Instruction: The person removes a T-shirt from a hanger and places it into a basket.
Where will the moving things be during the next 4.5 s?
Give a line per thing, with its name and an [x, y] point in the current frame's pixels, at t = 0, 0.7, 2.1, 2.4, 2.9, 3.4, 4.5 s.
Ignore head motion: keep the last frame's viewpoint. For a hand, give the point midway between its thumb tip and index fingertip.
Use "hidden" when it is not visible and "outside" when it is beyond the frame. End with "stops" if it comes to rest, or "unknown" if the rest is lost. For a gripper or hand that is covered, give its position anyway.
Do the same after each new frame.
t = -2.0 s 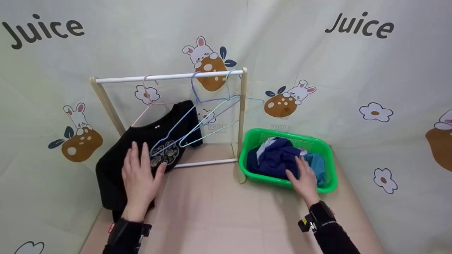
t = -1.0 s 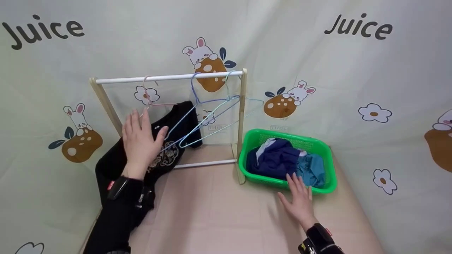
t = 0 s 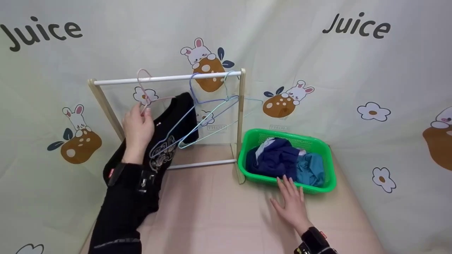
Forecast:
black T-shirt: [154, 152] [152, 169] [158, 190] [167, 197] [177, 197] [194, 196] [203, 203]
pink wire hanger: [153, 113] [152, 135] [184, 182] [198, 185] [210, 185] [205, 181] [216, 185]
left hand: [142, 108] [139, 133] [179, 180] [194, 183] [206, 178] [197, 174] [211, 175]
right hand: [272, 191] [269, 192] [243, 190] [241, 189] [246, 193] [260, 186] [256, 190]

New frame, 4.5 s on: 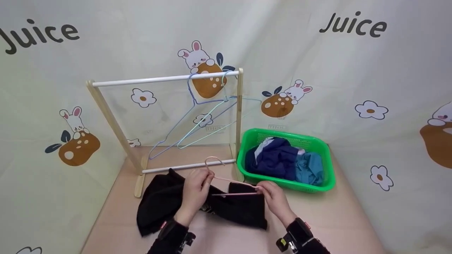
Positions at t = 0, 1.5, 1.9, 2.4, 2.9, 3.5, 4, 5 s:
black T-shirt: [203, 203] [194, 197] stops
pink wire hanger: [215, 186] [250, 166] [245, 170] [239, 171] [198, 140] [137, 130] [130, 132] [156, 118]
left hand: [210, 176] [184, 166] [195, 171] [188, 174] [145, 164] [105, 174] [98, 178] [110, 149]
right hand: [255, 190] [290, 182] [285, 182] [281, 179] [289, 171] [289, 175] [289, 177] [258, 185]

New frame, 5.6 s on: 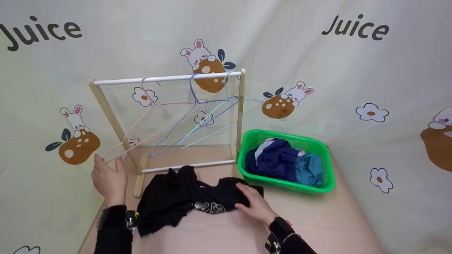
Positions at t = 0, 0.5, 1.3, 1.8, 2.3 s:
black T-shirt: [193, 197] [193, 197] [195, 197] [224, 185] [275, 144]
left hand: [104, 158] [121, 169] [158, 177] [182, 180] [192, 189]
right hand: [234, 196] [223, 204] [230, 207] [249, 170] [294, 129]

